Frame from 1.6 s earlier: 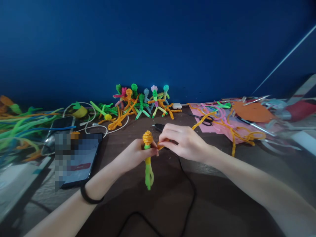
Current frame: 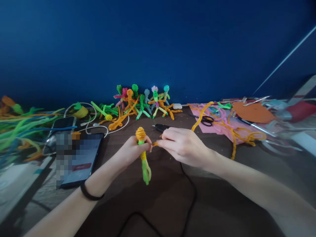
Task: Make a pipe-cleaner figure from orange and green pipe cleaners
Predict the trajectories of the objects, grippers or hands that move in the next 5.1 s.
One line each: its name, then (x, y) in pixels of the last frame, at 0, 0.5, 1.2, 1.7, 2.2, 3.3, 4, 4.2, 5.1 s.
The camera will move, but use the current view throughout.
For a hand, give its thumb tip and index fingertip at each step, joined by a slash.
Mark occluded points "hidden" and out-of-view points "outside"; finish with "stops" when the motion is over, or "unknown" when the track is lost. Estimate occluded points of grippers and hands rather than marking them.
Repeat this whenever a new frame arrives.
orange and green pipe-cleaner figure: (143, 155) (143, 149) (145, 158) (142, 149) (145, 162) (144, 157) (146, 156) (146, 154) (145, 157)
left hand: (150, 147)/(151, 150) (150, 138)/(149, 142) (153, 151)/(155, 154) (151, 139)/(149, 144) (156, 157)/(154, 161) (154, 147)/(153, 152) (152, 148)/(153, 152) (153, 144)/(153, 149) (156, 146)/(155, 152)
right hand: (163, 144)/(161, 147) (160, 145)/(163, 147) (165, 140)/(166, 144) (158, 148)/(159, 149) (162, 148)/(160, 149) (159, 148)/(160, 150) (161, 143)/(160, 150) (160, 144)/(159, 150) (157, 145)/(158, 148)

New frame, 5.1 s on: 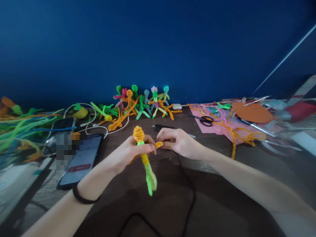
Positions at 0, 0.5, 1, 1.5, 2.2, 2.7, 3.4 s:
orange and green pipe-cleaner figure: (144, 157) (148, 144) (148, 159) (148, 161) (145, 147) (146, 157) (146, 156)
left hand: (155, 146)/(153, 152) (151, 136)/(149, 137) (156, 153)/(154, 155) (155, 152)/(153, 157) (150, 136)/(148, 138) (156, 146)/(153, 148) (154, 146)/(151, 152)
right hand: (156, 146)/(157, 148) (160, 137)/(158, 138) (162, 148)/(159, 150) (161, 145)/(163, 149) (153, 145)/(161, 142) (160, 147)/(158, 144) (155, 148)/(156, 150)

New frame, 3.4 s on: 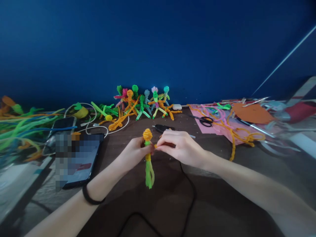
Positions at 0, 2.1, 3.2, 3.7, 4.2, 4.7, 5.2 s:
orange and green pipe-cleaner figure: (148, 157) (150, 158) (152, 161) (154, 158) (153, 154) (147, 151) (144, 149)
left hand: (156, 146)/(153, 152) (156, 149)/(157, 150) (161, 151)/(161, 149) (160, 149)/(157, 149) (158, 146)/(155, 144) (153, 139)/(154, 139) (150, 136)/(150, 135)

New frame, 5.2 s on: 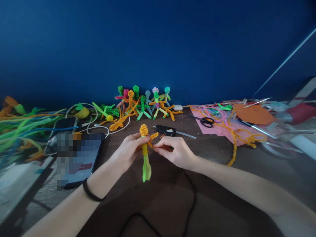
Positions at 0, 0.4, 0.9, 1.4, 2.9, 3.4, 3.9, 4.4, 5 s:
orange and green pipe-cleaner figure: (145, 151) (146, 153) (148, 159) (148, 154) (154, 153) (151, 148) (150, 158) (152, 163) (154, 157)
left hand: (152, 138)/(151, 137) (154, 141)/(154, 141) (160, 149)/(162, 146) (157, 143)/(156, 140) (158, 145)/(156, 143) (152, 139)/(151, 137) (156, 146)/(160, 144) (159, 154)/(161, 151) (157, 152)/(158, 152)
right hand: (156, 150)/(155, 150) (154, 153)/(155, 155) (158, 147)/(158, 148) (156, 146)/(159, 145) (159, 145)/(157, 147) (158, 147)/(155, 151) (156, 150)/(157, 150) (158, 150)/(158, 151) (164, 145)/(161, 146)

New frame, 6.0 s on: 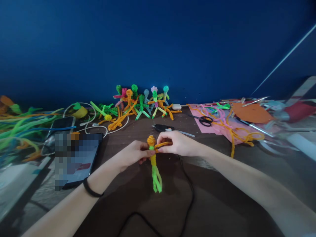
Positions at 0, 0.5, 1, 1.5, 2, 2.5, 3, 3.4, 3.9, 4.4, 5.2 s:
orange and green pipe-cleaner figure: (153, 160) (150, 151) (148, 149) (147, 149) (144, 146) (147, 160) (144, 145) (144, 151) (144, 165) (143, 146) (145, 160)
left hand: (158, 153)/(152, 158) (152, 145)/(151, 147) (150, 142)/(150, 142) (147, 142)/(145, 145) (147, 139)/(145, 137) (153, 154)/(155, 153) (146, 138)/(146, 137) (147, 144)/(146, 141) (150, 159)/(153, 158) (147, 139)/(146, 138) (151, 153)/(154, 150)
right hand: (159, 151)/(159, 147) (157, 144)/(154, 144) (156, 140)/(155, 140) (152, 148)/(152, 151) (154, 143)/(156, 146) (155, 144)/(154, 144) (154, 143)/(151, 143) (153, 147)/(153, 149) (154, 152)/(157, 151) (155, 142)/(153, 146) (154, 143)/(158, 146)

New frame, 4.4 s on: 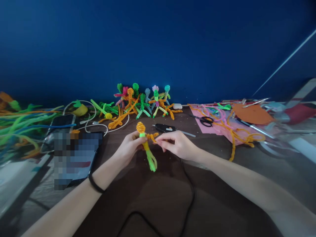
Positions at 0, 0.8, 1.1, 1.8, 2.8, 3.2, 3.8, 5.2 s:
orange and green pipe-cleaner figure: (146, 146) (148, 160) (145, 149) (142, 158) (147, 151) (147, 151) (146, 152) (148, 128)
left hand: (150, 139)/(149, 137) (154, 153)/(157, 150) (150, 142)/(150, 140) (148, 152)/(150, 150) (152, 144)/(152, 143) (151, 144)/(151, 142) (149, 144)/(149, 142) (148, 138)/(151, 136)
right hand: (158, 142)/(156, 146) (157, 143)/(161, 146) (158, 140)/(158, 145) (158, 153)/(159, 154) (159, 138)/(158, 140) (160, 146)/(159, 142) (162, 143)/(156, 141) (158, 141)/(160, 135)

